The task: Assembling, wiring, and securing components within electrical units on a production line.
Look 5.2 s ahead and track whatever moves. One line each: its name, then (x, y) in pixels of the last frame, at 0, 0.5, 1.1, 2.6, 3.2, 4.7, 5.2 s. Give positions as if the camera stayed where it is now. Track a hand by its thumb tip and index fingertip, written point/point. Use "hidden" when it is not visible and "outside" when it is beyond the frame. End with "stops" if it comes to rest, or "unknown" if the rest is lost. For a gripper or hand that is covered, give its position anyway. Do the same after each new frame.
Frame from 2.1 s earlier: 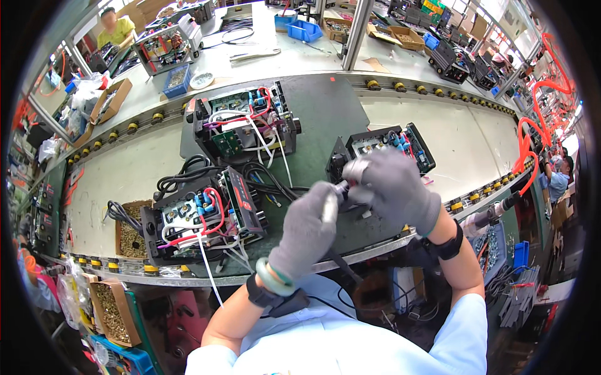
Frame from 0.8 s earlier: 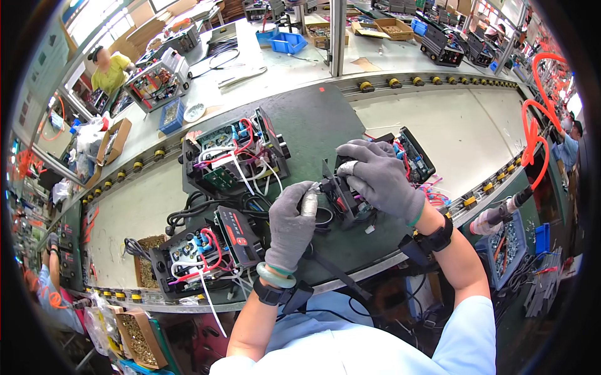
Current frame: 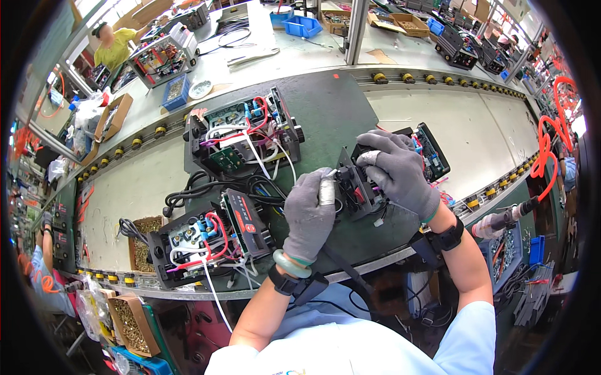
black power cord with colored leads: (274, 195) (276, 194) (274, 194) (321, 212) (328, 215) (330, 215) (332, 204)
left hand: (329, 181)/(328, 170) (324, 181)/(327, 172) (329, 180)/(330, 175) (307, 175)/(317, 171) (334, 185)/(339, 182) (321, 185)/(321, 178) (316, 186)/(322, 174)
right hand: (369, 169)/(363, 162) (369, 167)/(364, 161) (367, 169)/(362, 162) (371, 154)/(378, 161) (372, 154)/(378, 159) (365, 168)/(368, 164) (361, 165)/(360, 163)

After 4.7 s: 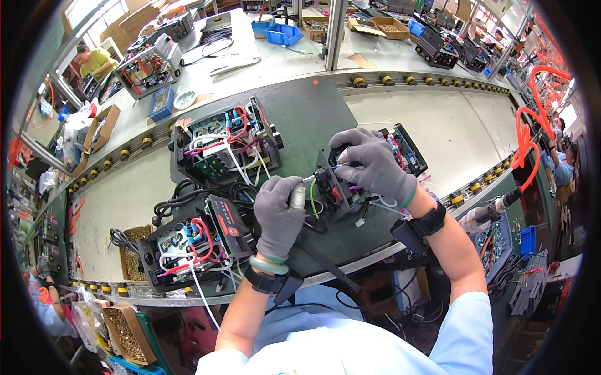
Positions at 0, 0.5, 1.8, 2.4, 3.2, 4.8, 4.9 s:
black open electrical unit: (370, 172) (363, 177) (353, 176) (357, 175) (367, 176) (373, 184) (372, 184)
left hand: (300, 189)/(300, 182) (296, 190)/(301, 178) (291, 165)/(305, 173) (309, 189)/(311, 186) (303, 179)/(301, 183) (314, 181)/(307, 172) (318, 184)/(309, 179)
right hand: (342, 170)/(345, 166) (339, 168)/(337, 166) (315, 172)/(315, 167) (316, 172)/(319, 170) (364, 151)/(369, 157) (370, 159)/(377, 164) (369, 160)/(376, 165)

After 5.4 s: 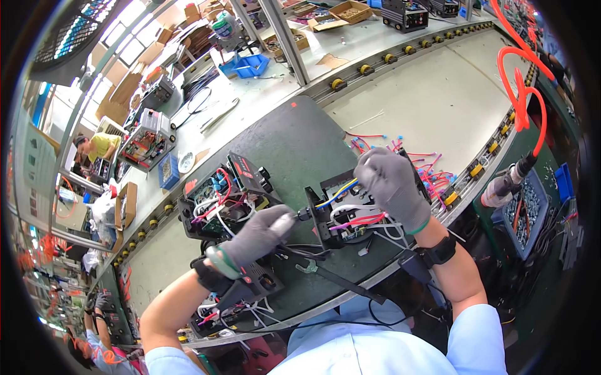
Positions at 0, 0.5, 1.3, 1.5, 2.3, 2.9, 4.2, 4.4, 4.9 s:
black power cord with colored leads: (296, 247) (295, 240) (291, 242) (309, 244) (297, 234) (302, 234) (293, 225) stops
left hand: (294, 218)/(296, 226) (309, 198)/(316, 215) (310, 205)/(310, 226) (314, 225)/(301, 214) (324, 196)/(315, 192) (336, 174)/(335, 173) (325, 237)/(313, 247) (315, 244)/(314, 245) (316, 244)/(316, 246)
right hand: (358, 170)/(368, 179) (379, 150)/(377, 161) (371, 155)/(371, 167) (373, 159)/(372, 168) (350, 170)/(360, 169) (353, 160)/(350, 157) (349, 213)/(352, 209) (345, 216)/(346, 213) (344, 224)/(343, 219)

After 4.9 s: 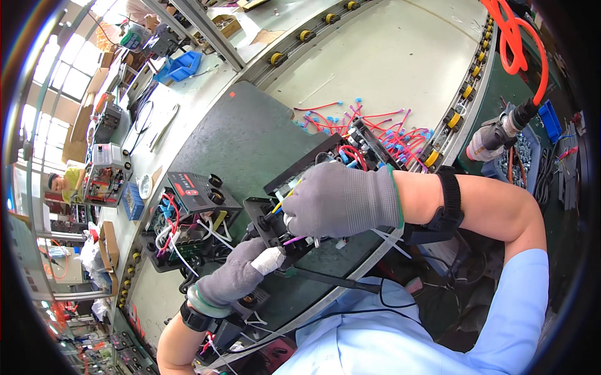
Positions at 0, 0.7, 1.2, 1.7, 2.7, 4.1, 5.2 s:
black open electrical unit: (315, 197) (325, 198) (334, 187) (331, 189) (343, 176) stops
black power cord with colored leads: (252, 234) hidden hidden (265, 243) stops
black power cord with colored leads: (187, 282) (187, 282) (187, 282) (187, 282) (187, 282) (122, 283) (179, 255)
left hand: (280, 259)/(285, 253) (271, 236)/(259, 228) (292, 251)/(259, 250) (304, 255)/(274, 244) (129, 321)/(123, 306) (126, 286)/(102, 286) (168, 276)/(162, 260)
right hand: (308, 224)/(307, 219) (287, 220)/(274, 209) (320, 206)/(322, 205) (324, 207)/(325, 205) (350, 254)/(330, 253) (168, 320)/(154, 306) (135, 265)/(149, 264)

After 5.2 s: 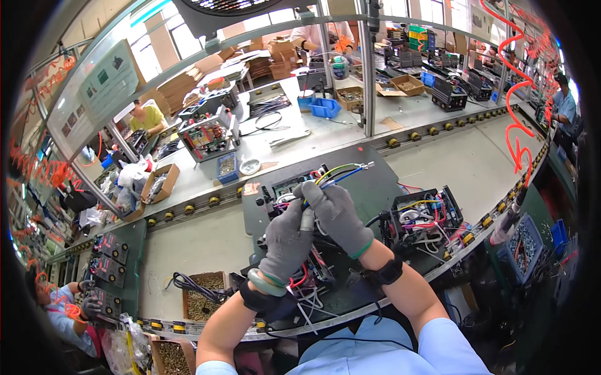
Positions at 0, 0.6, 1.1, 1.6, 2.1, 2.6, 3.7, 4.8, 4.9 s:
black power cord with colored leads: (310, 211) (341, 209) (332, 191) (335, 198) (339, 187) (341, 182) (347, 196) (256, 214) (252, 232)
left hand: (311, 211)/(309, 201) (352, 205)/(357, 218) (333, 175)/(343, 184) (335, 175)/(338, 187) (344, 179)/(343, 187) (347, 176)/(355, 183) (351, 195)/(352, 184) (238, 178)/(249, 175) (217, 196)/(226, 202)
right hand: (306, 184)/(300, 196) (348, 172)/(332, 188) (344, 159)/(336, 164) (341, 148)/(332, 158) (337, 156)/(334, 166) (351, 155)/(332, 160) (362, 166)/(358, 166) (248, 175)/(242, 162) (226, 193)/(227, 186)

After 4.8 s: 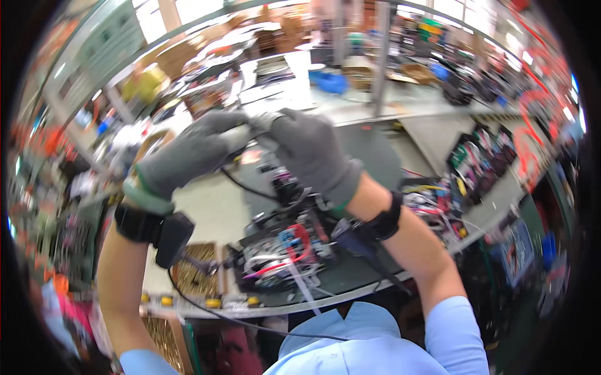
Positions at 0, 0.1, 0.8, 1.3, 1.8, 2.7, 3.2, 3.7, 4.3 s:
black power cord with colored leads: (258, 183) (254, 202) (209, 219) (205, 255) stops
black open electrical unit with red panel: (282, 253) (282, 253) (282, 253) (273, 258) (260, 260) (254, 260) (271, 259) (275, 258) (268, 270)
left hand: (250, 138)/(262, 136) (224, 157)/(232, 165) (106, 138)/(117, 143) (232, 257)/(236, 264) (246, 279)/(257, 271) (205, 250)/(219, 252) (218, 277)/(221, 274) (226, 275)/(227, 272) (225, 284)/(229, 272)
right hand: (262, 136)/(257, 121) (233, 155)/(235, 147) (250, 201)/(240, 183) (260, 260)/(246, 236) (255, 260)/(247, 243) (218, 255)/(209, 246) (249, 261)/(242, 249) (254, 269)/(245, 255) (257, 268)/(240, 257)

